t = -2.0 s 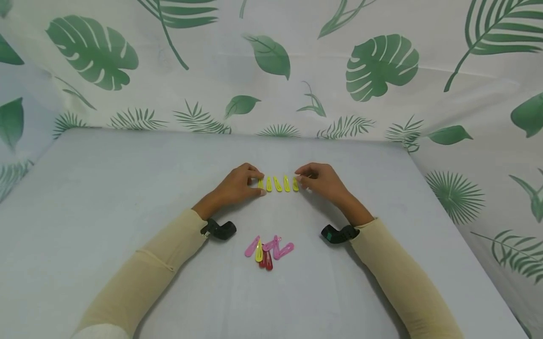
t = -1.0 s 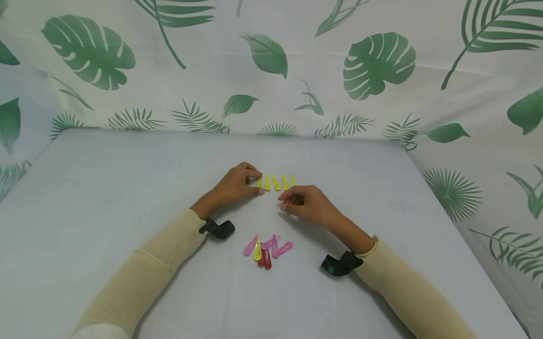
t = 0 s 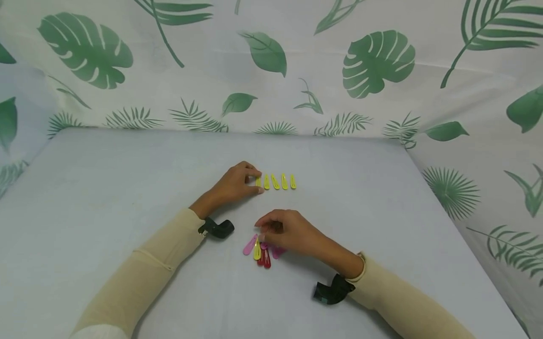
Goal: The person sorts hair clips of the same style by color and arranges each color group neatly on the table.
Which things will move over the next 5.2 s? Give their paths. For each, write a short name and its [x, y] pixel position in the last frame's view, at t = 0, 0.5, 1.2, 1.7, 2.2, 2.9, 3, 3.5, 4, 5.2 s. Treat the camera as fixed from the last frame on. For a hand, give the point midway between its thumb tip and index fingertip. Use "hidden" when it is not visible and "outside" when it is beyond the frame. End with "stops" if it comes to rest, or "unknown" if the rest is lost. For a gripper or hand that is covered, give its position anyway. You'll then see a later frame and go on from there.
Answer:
yellow hair clip: [257, 250] [257, 249] [258, 244] [260, 240] [264, 231] [275, 215] [277, 213] [280, 207] [296, 192] [301, 183]
right hand: [269, 232] [263, 242] [264, 239] [264, 233] [269, 225] [281, 208] [283, 207] [286, 200] [302, 184] [308, 176]

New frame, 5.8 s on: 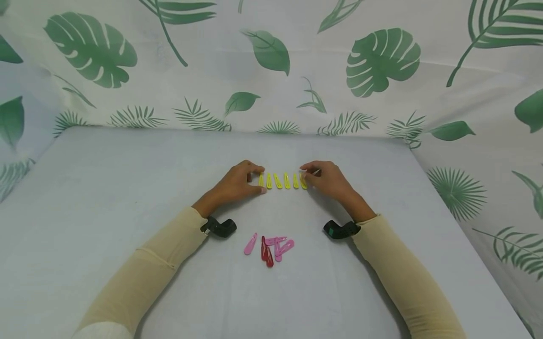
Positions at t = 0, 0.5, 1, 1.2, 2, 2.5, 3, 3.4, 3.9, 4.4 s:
pink hair clip: [250, 245] [250, 245] [250, 245] [250, 245] [252, 243] [253, 239] [252, 227] [252, 219] [256, 214] [261, 211]
pink hair clip: [286, 247] [286, 247] [286, 247] [286, 247] [286, 247] [284, 242] [287, 231] [288, 227] [288, 221] [281, 212]
left hand: [274, 180] [274, 172] [270, 192] [269, 204] [269, 236] [268, 239] [265, 225] [267, 214] [270, 208] [275, 204]
right hand: [312, 172] [317, 173] [307, 194] [300, 209] [290, 242] [290, 240] [294, 231] [295, 227] [296, 217] [289, 208]

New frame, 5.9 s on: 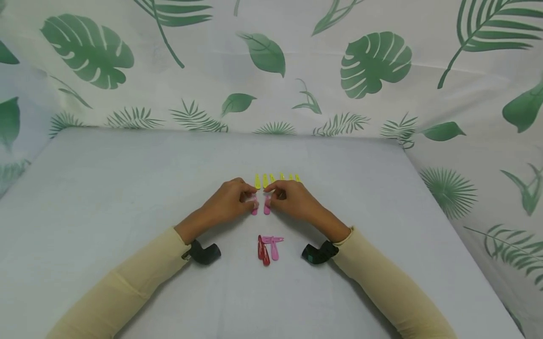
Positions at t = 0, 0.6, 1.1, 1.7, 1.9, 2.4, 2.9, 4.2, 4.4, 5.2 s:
pink hair clip: [274, 250] [274, 250] [274, 250] [274, 250] [274, 250] [275, 251] [275, 252] [280, 231] [282, 226] [282, 209]
right hand: [277, 197] [283, 206] [284, 224] [282, 237] [282, 239] [281, 242] [279, 243] [286, 227] [289, 222] [290, 204]

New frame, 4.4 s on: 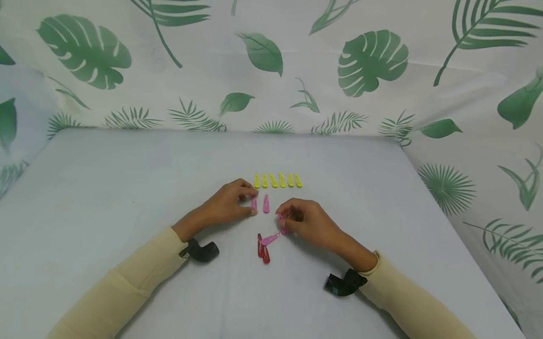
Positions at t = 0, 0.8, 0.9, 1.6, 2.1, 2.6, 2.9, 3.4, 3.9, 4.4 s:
pink hair clip: [282, 224] [281, 208] [281, 206] [278, 202] stops
right hand: [288, 220] [289, 203] [289, 201] [286, 196] [285, 196] [288, 196] [291, 201] [290, 218] [282, 228] [279, 230]

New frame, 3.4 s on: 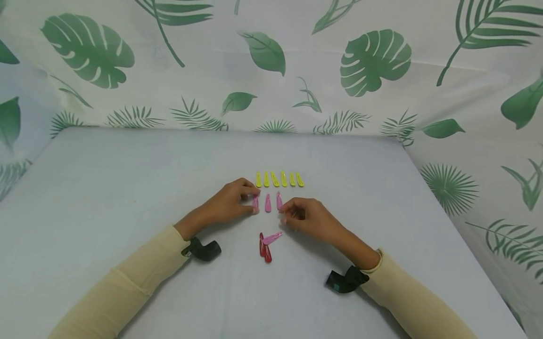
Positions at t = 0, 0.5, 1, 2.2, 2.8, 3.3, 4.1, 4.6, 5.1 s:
pink hair clip: [271, 238] [271, 239] [273, 239] [279, 222] [283, 213] [291, 204] [288, 200] stops
right hand: [292, 218] [284, 227] [281, 229] [285, 219] [289, 209] [298, 199] [295, 195] [294, 191] [300, 193]

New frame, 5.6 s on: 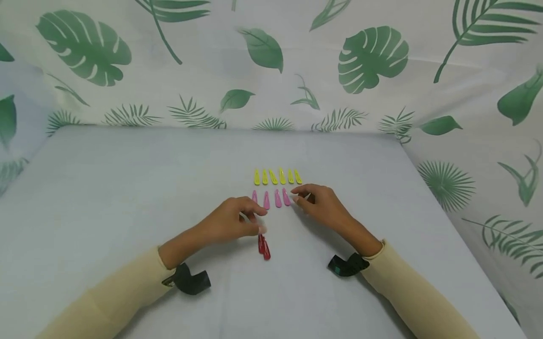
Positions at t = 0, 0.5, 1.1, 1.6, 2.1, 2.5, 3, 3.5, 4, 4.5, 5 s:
red hair clip: [260, 243] [260, 241] [258, 243] [259, 243] [258, 238] [257, 224] [254, 222] [251, 224] stops
red hair clip: [266, 250] [266, 250] [266, 250] [270, 249] [271, 242] [270, 243] [269, 241] [269, 241] [271, 230] [277, 225] [278, 223]
left hand: [275, 221] [276, 236] [276, 242] [273, 237] [271, 235] [271, 220] [270, 216] [266, 218] stops
right hand: [301, 196] [301, 202] [300, 203] [299, 205] [285, 223] [279, 233] [274, 240] [276, 241] [279, 231] [282, 224] [284, 219]

